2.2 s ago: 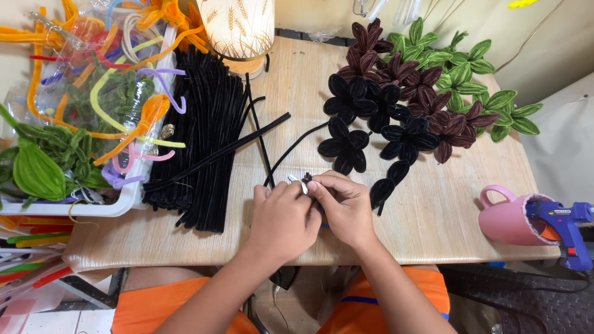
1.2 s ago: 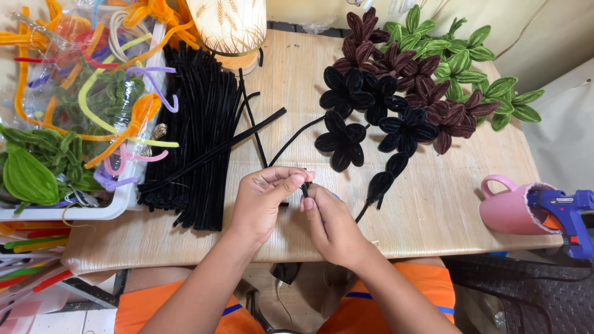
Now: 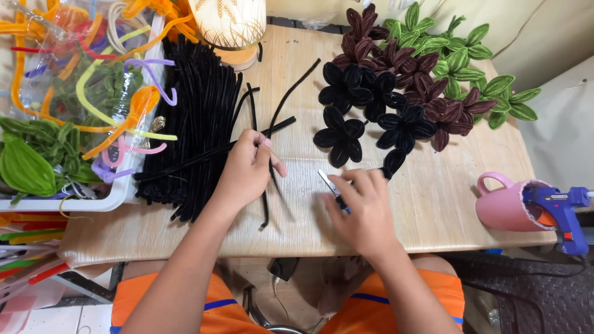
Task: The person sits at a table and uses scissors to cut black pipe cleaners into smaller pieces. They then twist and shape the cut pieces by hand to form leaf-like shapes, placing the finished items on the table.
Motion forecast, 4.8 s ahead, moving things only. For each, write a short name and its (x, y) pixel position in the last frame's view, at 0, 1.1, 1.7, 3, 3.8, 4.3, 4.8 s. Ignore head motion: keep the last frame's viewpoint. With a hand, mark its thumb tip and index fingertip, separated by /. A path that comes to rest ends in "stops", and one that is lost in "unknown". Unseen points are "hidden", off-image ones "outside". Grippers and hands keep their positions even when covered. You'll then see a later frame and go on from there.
black pipe cleaner: (277, 116) (325, 186) (324, 187) (284, 183) (290, 204) (298, 191) (298, 190)
left hand: (267, 143)/(270, 148) (308, 182)/(305, 195) (317, 185)/(315, 191) (269, 137)/(284, 145) (295, 157)/(307, 156) (302, 163)/(312, 178) (299, 167)/(314, 173)
right hand: (325, 194)/(329, 183) (329, 153)/(317, 145) (326, 162)/(313, 162) (304, 218)/(315, 226) (311, 212)/(306, 211) (313, 179)/(311, 157) (308, 176)/(299, 166)

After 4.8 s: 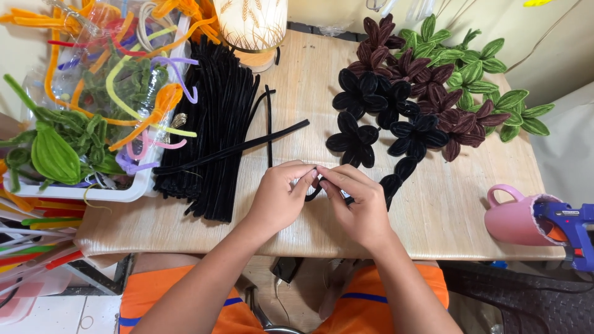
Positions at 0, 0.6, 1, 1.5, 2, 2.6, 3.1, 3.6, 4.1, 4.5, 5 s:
black pipe cleaner: (313, 192) (314, 197) (315, 202) (324, 197) (333, 192) stops
black pipe cleaner: (270, 153) (270, 153) (270, 153) (270, 153) (281, 162) (308, 177) (293, 171) (311, 164) (355, 173) (329, 166) (299, 161)
pair of long black pipe cleaners: (234, 148) (234, 148) (234, 148) (234, 148) (234, 148) (234, 148) (238, 136) (231, 124) (219, 128) (224, 133) (224, 133)
left hand: (313, 170)/(327, 177) (320, 174)/(332, 173) (318, 180)/(334, 195) (324, 184)/(321, 210) (283, 168)/(271, 156) (308, 172)/(313, 171) (275, 135)/(279, 136) (249, 122)/(259, 128) (237, 122)/(242, 129) (304, 150)/(321, 161) (278, 133)/(313, 145)
right hand: (322, 179)/(314, 169) (323, 180)/(321, 181) (325, 183)/(324, 176) (332, 187)/(333, 190) (342, 195)/(342, 177) (307, 221)/(296, 217) (352, 210)/(320, 224) (382, 194)/(351, 179) (428, 215)/(401, 179) (357, 214)/(345, 222) (331, 216)/(327, 224)

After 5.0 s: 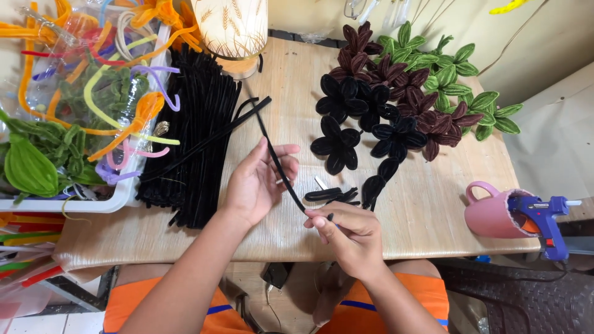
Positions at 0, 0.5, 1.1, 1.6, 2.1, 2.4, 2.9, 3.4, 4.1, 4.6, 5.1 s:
black pipe cleaner: (278, 164) (270, 186) (274, 218) (317, 224) (321, 231) (306, 238) (321, 238) (320, 240) (337, 188) (347, 189) (335, 235)
left hand: (263, 139)/(298, 150) (241, 137)/(257, 147) (266, 141)/(282, 159) (309, 194)/(312, 199) (320, 200)/(321, 210) (319, 188)/(320, 215) (315, 193)/(317, 216) (319, 193)/(329, 212) (322, 203)/(321, 215) (319, 210)/(309, 221) (342, 214)/(344, 220)
right hand: (317, 219)/(313, 227) (317, 249)/(306, 239) (323, 235)/(319, 234) (319, 189)/(321, 186) (325, 187)/(323, 190) (331, 185)/(326, 175) (323, 192)/(319, 187) (325, 192)/(321, 189) (363, 168)/(360, 168) (386, 158)/(380, 157) (344, 182)/(342, 184)

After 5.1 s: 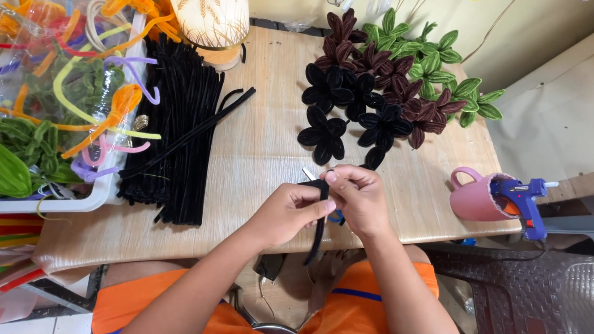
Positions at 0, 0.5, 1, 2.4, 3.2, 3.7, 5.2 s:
black pipe cleaner: (320, 225) (278, 182) (261, 177) (258, 182) (261, 196) (290, 210) (304, 218)
left hand: (328, 204)/(330, 210) (280, 163)/(287, 166) (262, 152)/(272, 158) (258, 166)/(266, 168) (255, 170)/(266, 173) (290, 190)/(297, 200) (312, 204)/(325, 232)
right hand: (329, 172)/(327, 175) (289, 216)/(273, 206) (275, 218)/(269, 204) (265, 212)/(257, 205) (278, 227)/(272, 228) (298, 199)/(295, 196) (305, 201)/(311, 194)

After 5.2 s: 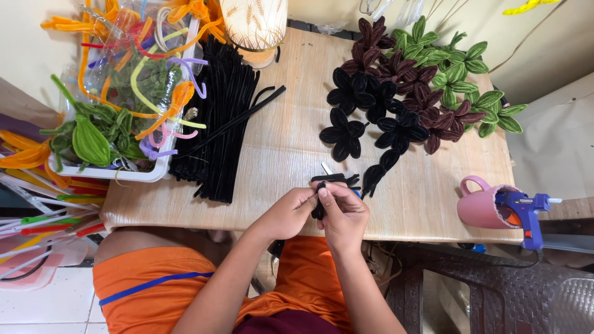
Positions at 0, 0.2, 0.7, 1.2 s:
left hand: (328, 193)/(336, 217) (326, 197)/(335, 219) (319, 198)/(317, 220) (253, 156)/(256, 149)
right hand: (322, 190)/(327, 185) (323, 191)/(340, 187) (325, 192)/(341, 195) (312, 194)/(326, 186)

